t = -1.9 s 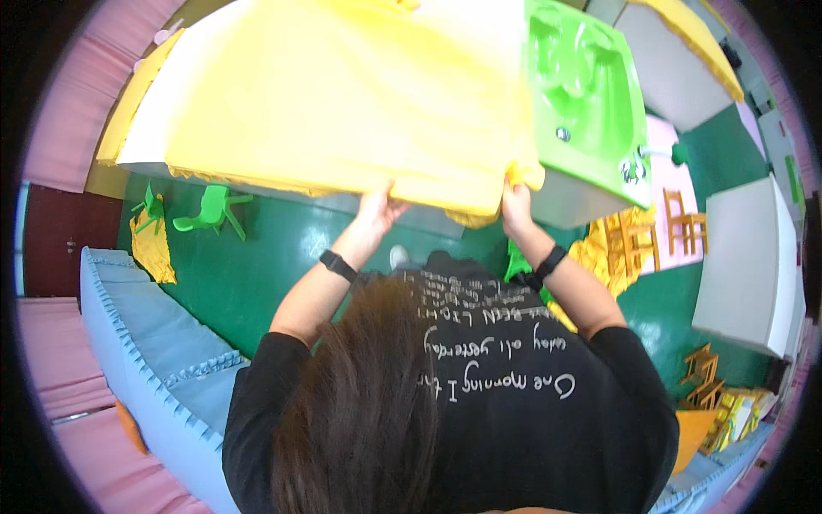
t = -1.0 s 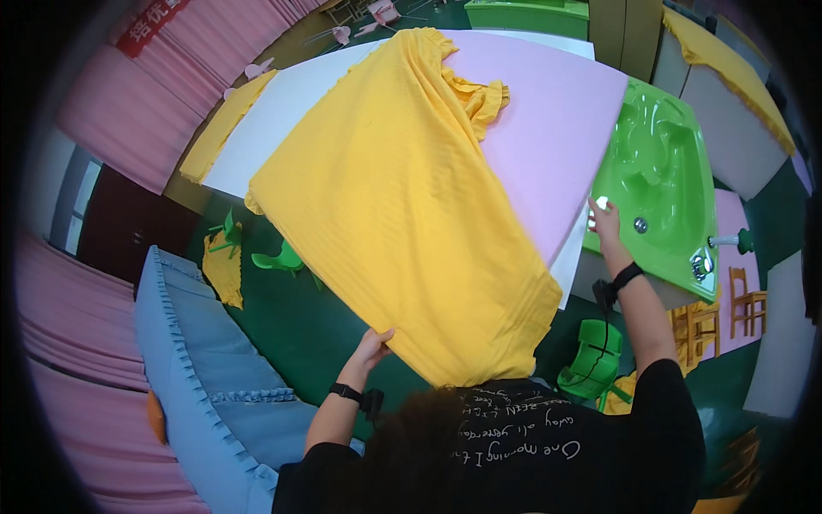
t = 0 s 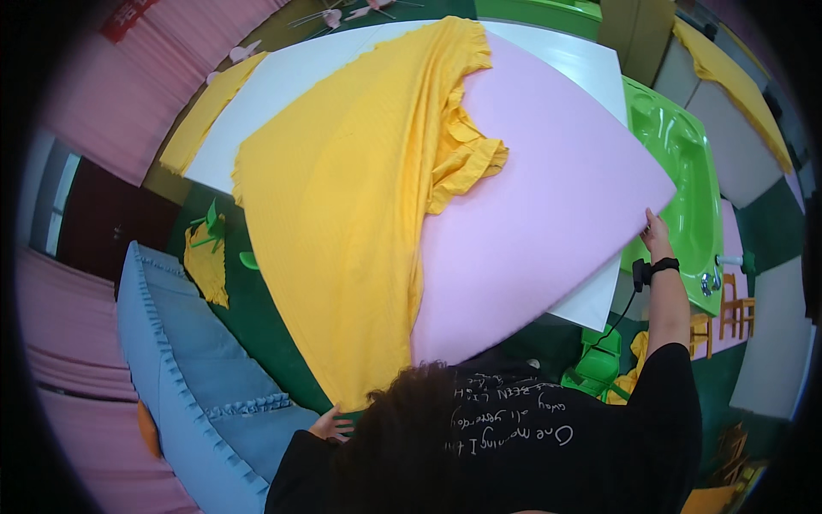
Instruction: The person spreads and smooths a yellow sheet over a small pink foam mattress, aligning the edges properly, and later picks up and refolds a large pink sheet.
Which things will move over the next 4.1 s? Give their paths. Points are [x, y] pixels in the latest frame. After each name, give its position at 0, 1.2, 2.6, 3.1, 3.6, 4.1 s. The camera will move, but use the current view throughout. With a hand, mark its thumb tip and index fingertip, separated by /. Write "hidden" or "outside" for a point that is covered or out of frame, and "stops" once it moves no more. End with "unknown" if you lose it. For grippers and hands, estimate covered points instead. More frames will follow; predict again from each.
yellow ruffled sheet: [353, 206] [366, 115] [423, 102] [464, 105] [519, 175] [540, 200]
pink foam mattress: [514, 212] [493, 199] [529, 205] [563, 214] hidden hidden
left hand: [338, 402]/[346, 412] [285, 240]/[272, 243] [471, 169]/[477, 141] [545, 180]/[545, 180] [603, 349]/[618, 321] [587, 367]/[599, 361]
right hand: [650, 207]/[649, 210] [631, 322]/[662, 329] [619, 329]/[634, 325] [607, 334]/[620, 328] [627, 301]/[624, 296] [627, 307]/[616, 299]

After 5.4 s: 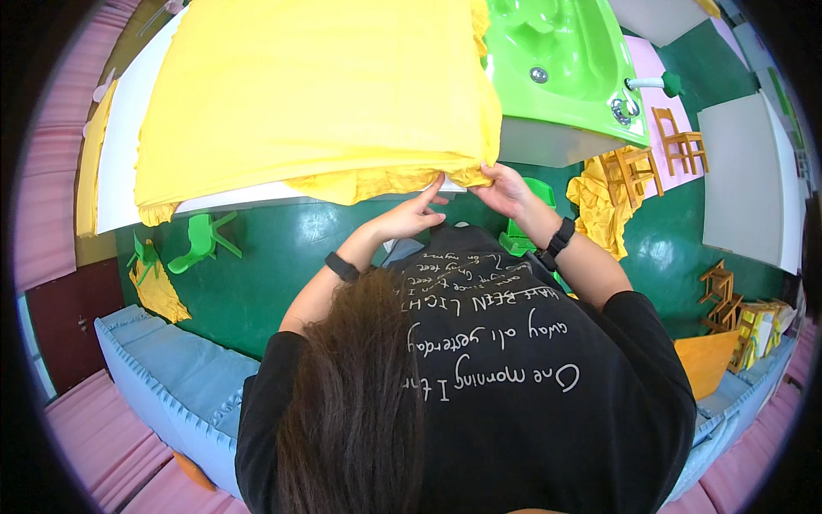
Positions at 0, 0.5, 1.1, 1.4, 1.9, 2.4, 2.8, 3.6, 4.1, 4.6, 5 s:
yellow ruffled sheet: [321, 84] [318, 78] [295, 68] [300, 74] [307, 65] [309, 49] [301, 59] [257, 80] [259, 96] [254, 111] [256, 121]
left hand: [442, 218]/[442, 175] [416, 212]/[425, 192] [410, 211]/[419, 188] [401, 209]/[409, 195] [396, 160]/[412, 148] [428, 163]/[441, 155] [332, 189]/[342, 179] [190, 196]/[196, 189] [186, 205]/[191, 200] [175, 217]/[179, 206] [196, 224]/[200, 218]
right hand: [484, 159]/[467, 151] [491, 143]/[469, 140] [494, 146]/[487, 147] [502, 125]/[489, 120] [482, 121]/[465, 103] [476, 133]/[466, 125] [505, 135]/[523, 125] [500, 122]/[497, 111] [532, 160]/[518, 150] [516, 192]/[501, 175] [504, 211]/[500, 204]

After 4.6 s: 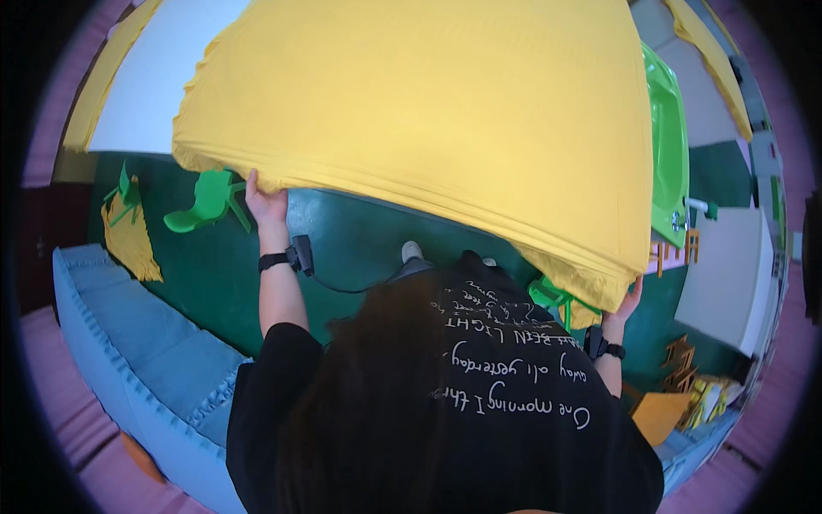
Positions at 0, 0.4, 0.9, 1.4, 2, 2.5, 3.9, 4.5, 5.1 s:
yellow ruffled sheet: [430, 96] [431, 109] [443, 115] [443, 123] [457, 143] [468, 86] [358, 31] [271, 34] [184, 60]
left hand: [251, 173]/[256, 160] [287, 195]/[291, 188] [296, 193]/[312, 175] [377, 214]/[391, 197] [401, 234]/[411, 237] [356, 255]/[362, 252] [237, 133]/[227, 117] [190, 134]/[190, 119] [140, 153]/[141, 139]
right hand: [638, 279]/[627, 261] [626, 289]/[620, 281] [626, 286]/[612, 269] [560, 262]/[546, 247] [532, 274]/[510, 276] [618, 266]/[623, 265] [605, 199]/[628, 210] [548, 171]/[578, 182] [417, 127]/[452, 122]

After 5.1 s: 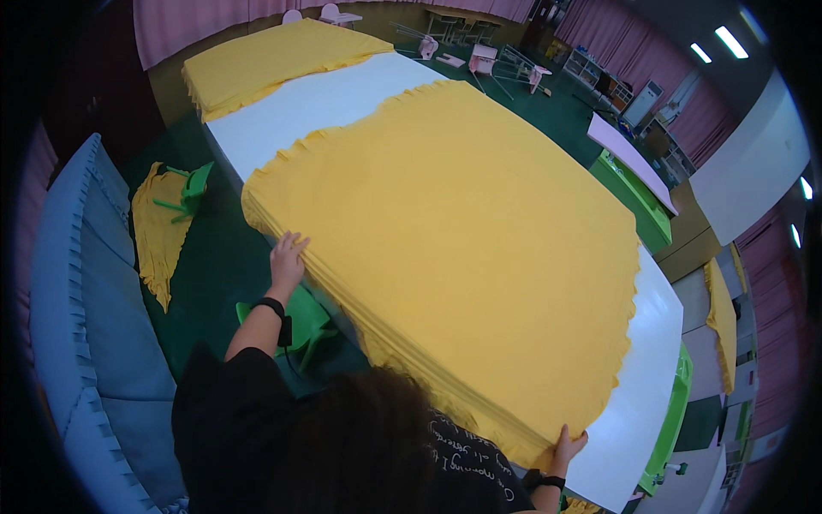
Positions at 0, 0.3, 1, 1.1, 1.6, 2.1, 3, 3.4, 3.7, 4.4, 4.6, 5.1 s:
yellow ruffled sheet: [456, 251] [425, 221] [394, 193] [391, 191] [388, 185] [397, 180] stops
left hand: [297, 256]/[308, 241] [262, 216]/[267, 203] [323, 213]/[328, 201] [319, 214]/[324, 202] [290, 210]/[295, 198] [287, 192]/[287, 180] [325, 372]/[329, 357] [279, 426]/[282, 419] [274, 416]/[280, 411] [318, 400]/[323, 400] [364, 426]/[369, 426] [463, 509]/[464, 509]
right hand: [565, 428]/[585, 430] [522, 400]/[548, 398] [481, 335]/[514, 325] [479, 338]/[511, 325] [448, 336]/[483, 320] [427, 311]/[463, 295] [436, 350]/[450, 325] [438, 352]/[450, 331] [440, 357]/[453, 339] [437, 485]/[448, 476] outside/[456, 513] outside

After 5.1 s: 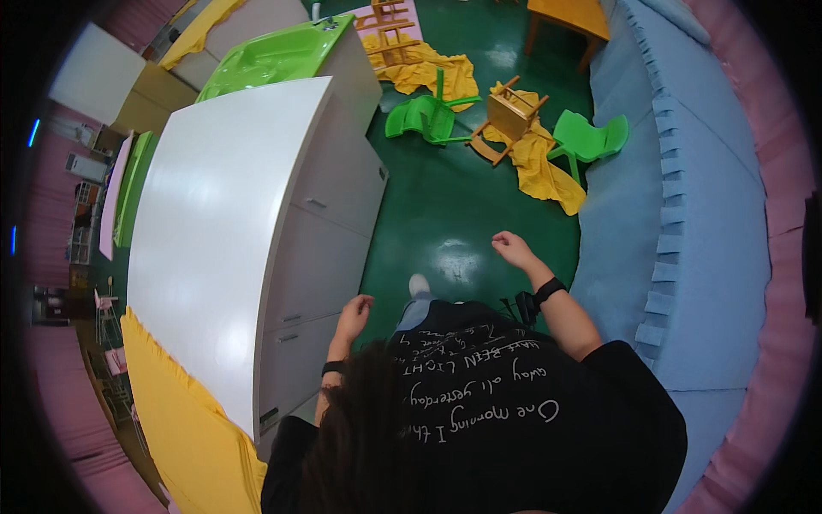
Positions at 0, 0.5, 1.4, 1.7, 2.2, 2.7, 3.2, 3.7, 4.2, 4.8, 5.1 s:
left hand: [366, 304]/[370, 299] [398, 179]/[402, 177] [415, 110]/[418, 108] [374, 151]/[375, 147] [378, 112]/[381, 110] [386, 32]/[388, 31] outside outside outside outside outside
right hand: [492, 243]/[493, 238] [532, 163]/[532, 164] [513, 60]/[511, 61] [464, 39]/[461, 40] outside outside outside outside outside outside outside

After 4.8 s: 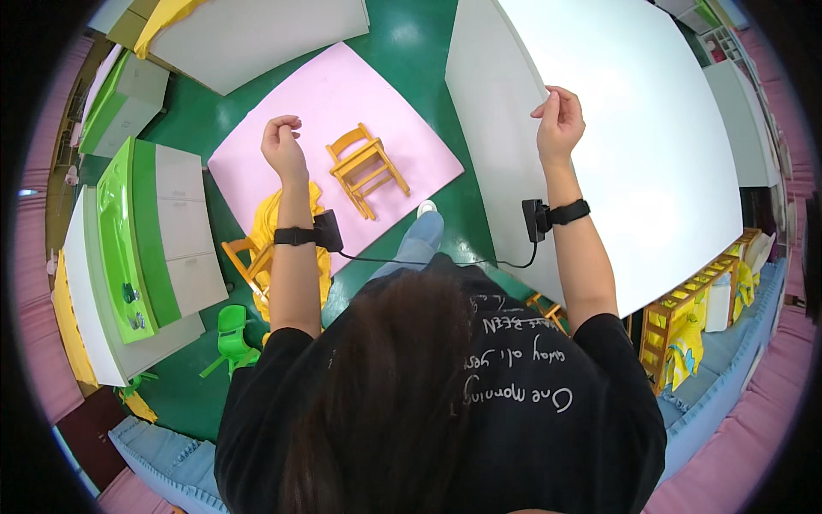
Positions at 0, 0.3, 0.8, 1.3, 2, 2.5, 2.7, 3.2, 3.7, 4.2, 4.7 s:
left hand: [285, 126]/[294, 119] [279, 61]/[287, 55] outside outside outside [271, 2]/[270, 0] [278, 27]/[276, 25] [203, 75]/[202, 71] [129, 92]/[129, 89] [89, 162]/[89, 159] [79, 166]/[80, 163]
right hand: [553, 95]/[546, 90] outside outside outside outside outside outside [181, 3]/[180, 6] [132, 64]/[132, 66] [93, 110]/[94, 111] [86, 110]/[87, 112]

